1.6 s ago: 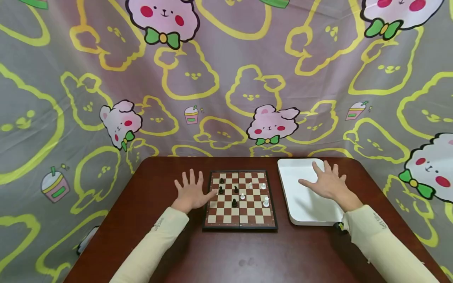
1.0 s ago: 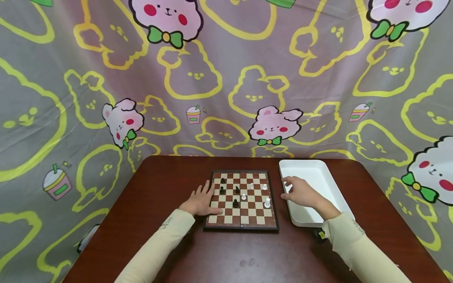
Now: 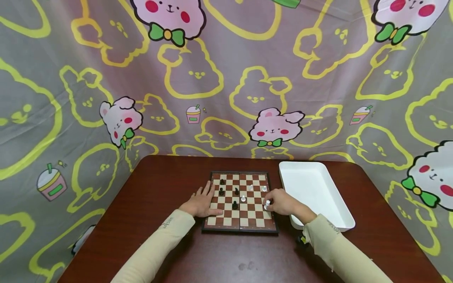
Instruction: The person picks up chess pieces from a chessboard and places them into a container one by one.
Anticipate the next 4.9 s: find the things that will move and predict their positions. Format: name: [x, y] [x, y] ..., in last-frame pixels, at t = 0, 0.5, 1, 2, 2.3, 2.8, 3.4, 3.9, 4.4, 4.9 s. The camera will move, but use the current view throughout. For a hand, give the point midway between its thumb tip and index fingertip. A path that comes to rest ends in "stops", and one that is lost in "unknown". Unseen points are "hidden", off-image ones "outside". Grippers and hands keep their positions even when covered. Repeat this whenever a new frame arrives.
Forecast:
tall white chess piece: [267, 205] [269, 200] [276, 187] [303, 178] [309, 178] [290, 183] stops
right hand: [265, 209] [266, 203] [273, 190] [300, 183] [305, 183] [309, 180] [289, 178] [270, 183] [263, 189] [264, 191]

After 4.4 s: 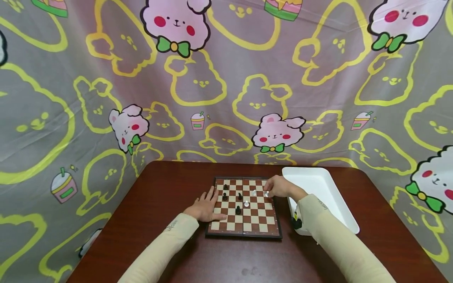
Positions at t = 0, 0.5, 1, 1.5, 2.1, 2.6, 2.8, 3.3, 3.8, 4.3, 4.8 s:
small white chess piece: [266, 194] [266, 193] [268, 192] [275, 184] [285, 181] [297, 184] [300, 185] [309, 188] [298, 193] hidden hidden
right hand: [266, 195] [266, 196] [268, 194] [275, 186] [284, 184] [296, 186] [299, 187] [308, 190] [309, 190] [301, 187] [291, 186]

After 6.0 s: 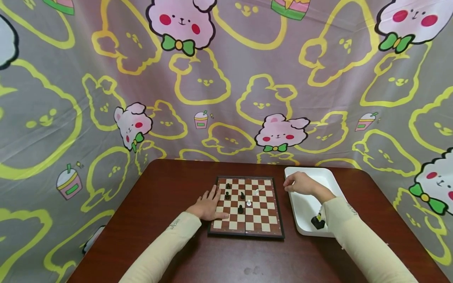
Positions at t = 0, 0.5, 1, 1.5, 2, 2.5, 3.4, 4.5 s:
slim white chess piece: [256, 193] [256, 193] [256, 193] [256, 193] [256, 193] [256, 193] [258, 191] [313, 182]
right hand: [284, 189] [278, 191] [273, 192] [268, 192] [259, 194] [255, 195] [257, 191] [310, 183]

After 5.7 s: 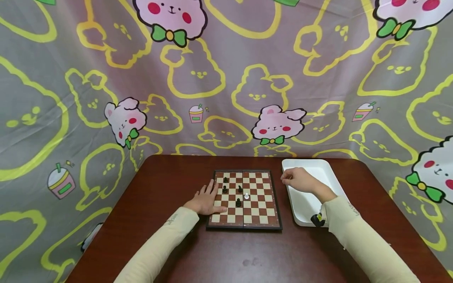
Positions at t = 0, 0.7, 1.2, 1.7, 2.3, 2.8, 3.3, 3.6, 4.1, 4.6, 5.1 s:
round white chess piece: [247, 196] [247, 196] [246, 196] [248, 190] [264, 183] [281, 181] [295, 182] [302, 182] [312, 186] [297, 216] [297, 216]
right hand: [283, 181] [249, 194] [244, 198] [247, 193] [263, 184] [280, 180] [295, 179] [302, 179] [310, 181] [315, 183] [313, 184]

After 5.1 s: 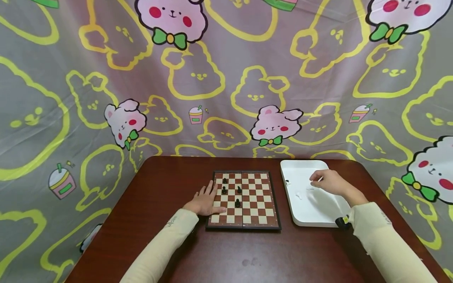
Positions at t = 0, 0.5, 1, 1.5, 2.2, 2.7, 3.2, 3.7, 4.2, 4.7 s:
black chess piece: [237, 203] [237, 203] [237, 203] [237, 203] [237, 203] [237, 202] [238, 202] [237, 201] [245, 195] [260, 182]
right hand: [311, 183] [294, 184] [272, 188] [253, 196] [239, 203] [236, 205] [236, 205] [236, 203] [243, 195] [258, 184]

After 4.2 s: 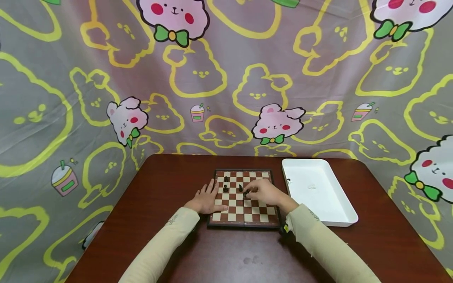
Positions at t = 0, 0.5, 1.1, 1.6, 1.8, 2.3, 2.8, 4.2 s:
black chess piece: [246, 195] [261, 182] [288, 180] [302, 185] [305, 187] [299, 198] stops
right hand: [244, 194] [260, 183] [285, 183] [300, 187] [303, 188] [301, 187] [294, 188] [283, 189]

